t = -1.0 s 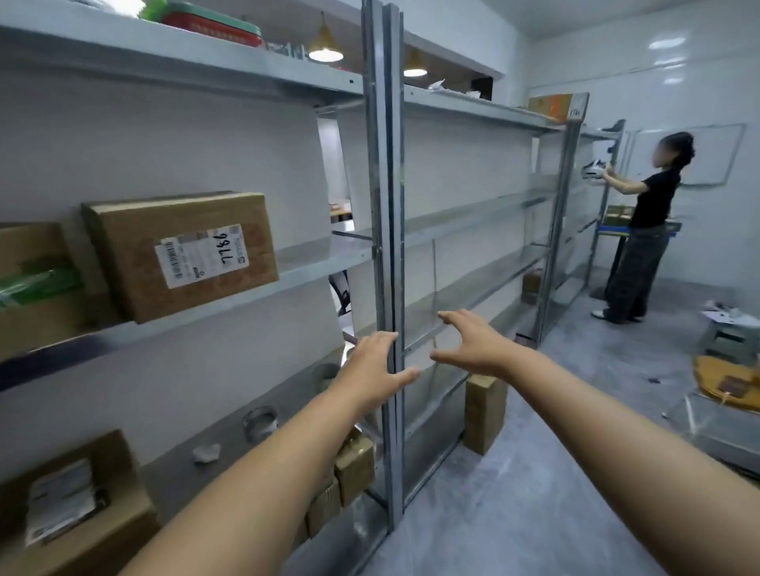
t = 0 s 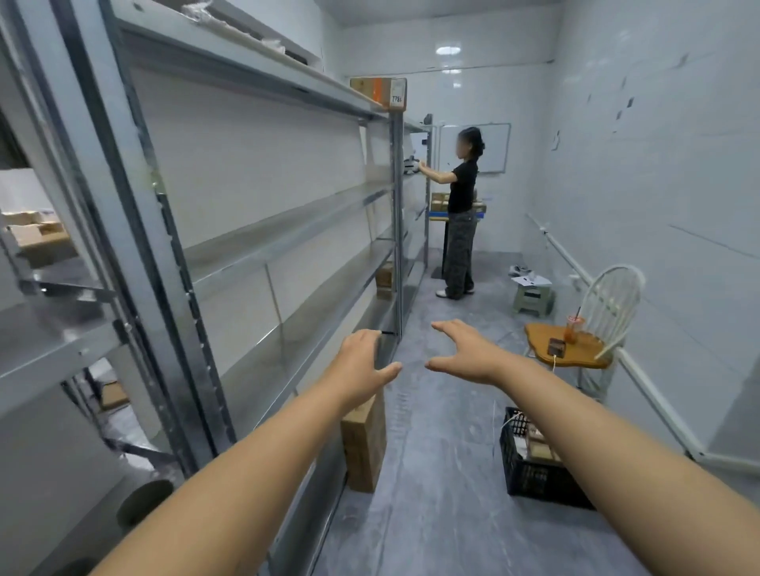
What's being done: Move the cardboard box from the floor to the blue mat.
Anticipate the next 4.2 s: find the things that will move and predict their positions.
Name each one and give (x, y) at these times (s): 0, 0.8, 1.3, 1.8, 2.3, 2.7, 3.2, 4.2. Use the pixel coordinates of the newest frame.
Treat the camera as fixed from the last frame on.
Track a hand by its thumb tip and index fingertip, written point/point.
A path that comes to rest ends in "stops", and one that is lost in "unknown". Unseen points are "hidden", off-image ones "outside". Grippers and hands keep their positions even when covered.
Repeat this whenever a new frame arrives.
flat cardboard box with yellow sticker: (365, 439) (365, 439) (365, 439) (365, 439) (360, 436) (367, 442) (408, 463) (439, 361)
left hand: (402, 361)/(379, 328) (400, 300)/(383, 291) (379, 293)/(365, 290) (359, 334)/(347, 337) (353, 416)/(344, 427) (352, 415)/(348, 425) (375, 439)/(382, 440) (416, 335)/(415, 346)
right hand: (423, 362)/(432, 321) (411, 300)/(412, 282) (384, 287)/(382, 275) (373, 316)/(366, 312) (369, 379)/(370, 379) (370, 378)/(372, 384) (403, 403)/(408, 411) (452, 317)/(455, 330)

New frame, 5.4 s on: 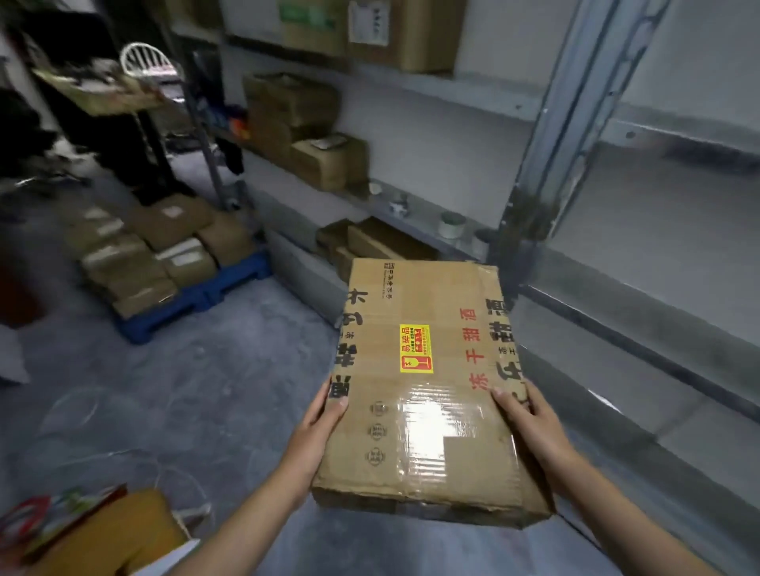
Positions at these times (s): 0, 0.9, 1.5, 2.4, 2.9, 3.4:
flat cardboard box with yellow sticker: (430, 386) (274, 221) (214, 181) (163, 142) (153, 160) (160, 195)
left hand: (346, 395)/(335, 373) (228, 232)/(211, 230) (172, 185)/(163, 188) (132, 139)/(123, 146) (127, 166)/(118, 169) (140, 200)/(129, 200)
right hand: (497, 387)/(504, 376) (307, 203)/(309, 200) (241, 165)/(250, 168) (181, 128)/(185, 129) (167, 145)/(173, 148) (175, 184)/(177, 184)

